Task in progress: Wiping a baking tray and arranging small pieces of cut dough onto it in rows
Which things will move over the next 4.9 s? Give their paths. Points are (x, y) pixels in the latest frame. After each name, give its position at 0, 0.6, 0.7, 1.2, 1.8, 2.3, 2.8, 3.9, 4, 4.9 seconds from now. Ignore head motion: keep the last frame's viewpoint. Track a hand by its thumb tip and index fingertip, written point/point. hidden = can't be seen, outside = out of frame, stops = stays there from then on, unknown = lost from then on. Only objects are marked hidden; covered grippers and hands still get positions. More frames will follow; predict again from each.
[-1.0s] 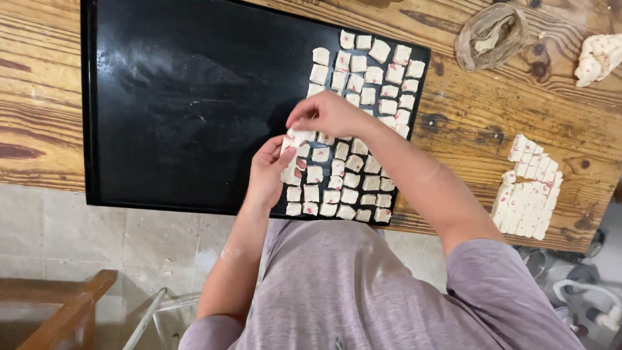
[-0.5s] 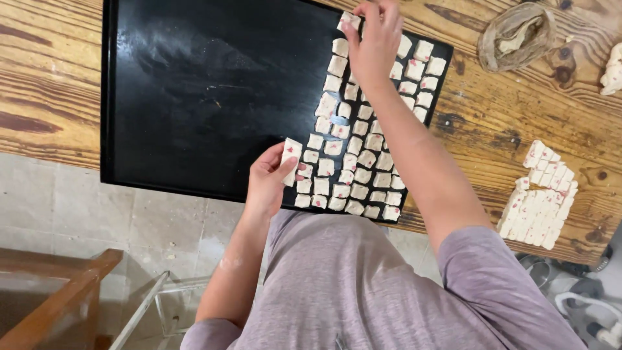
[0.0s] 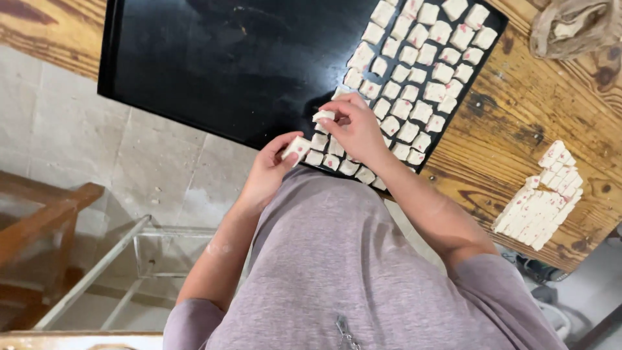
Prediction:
pink-flecked dough piece: (295, 150) (292, 165) (293, 161) (301, 148) stops
square dough piece: (324, 116) (301, 133) (304, 133) (311, 115) stops
strip of cut dough: (513, 205) (513, 205) (513, 205) (513, 205) (513, 205) (513, 205) (513, 205) (513, 205) (513, 205) (528, 203)
left hand: (299, 153)/(299, 133) (292, 167)/(282, 152) (293, 164)/(283, 154) (289, 145)/(287, 131) (173, 120)/(156, 102) (43, 166)/(10, 157) (247, 205)/(249, 220) (458, 223)/(456, 219) (480, 222)/(480, 215) (527, 220)/(539, 192)
right hand: (321, 118)/(322, 105) (295, 141)/(297, 132) (297, 137)/(302, 128) (301, 125)/(303, 110) (319, 123)/(316, 112) (319, 125)/(316, 115) (367, 133)/(362, 124) (524, 199)/(549, 175) (520, 201)/(543, 176) (541, 211)/(551, 196)

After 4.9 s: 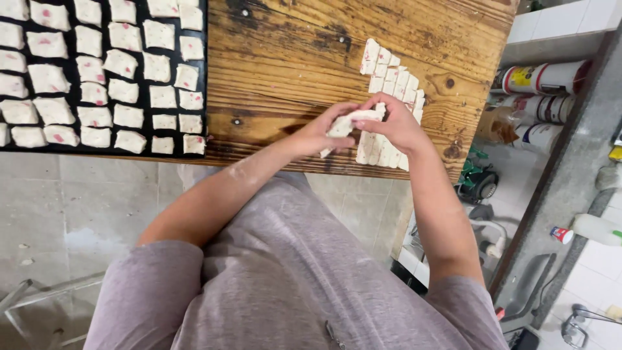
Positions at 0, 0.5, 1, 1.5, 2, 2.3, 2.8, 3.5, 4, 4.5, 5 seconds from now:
strip of cut dough: (350, 122) (145, 114) outside outside outside outside outside outside outside stops
square dough piece: hidden (193, 55) outside outside stops
irregular dough piece: (369, 56) (369, 56) (369, 56) (369, 56) (369, 56) (369, 56) (369, 56) (369, 56) (369, 56) (367, 61) outside
left hand: (351, 141)/(355, 105) (138, 114)/(144, 94) outside outside outside outside outside outside outside outside outside
right hand: (357, 125)/(363, 105) (171, 54)/(162, 33) outside outside outside outside outside outside outside (364, 51)/(376, 38) outside

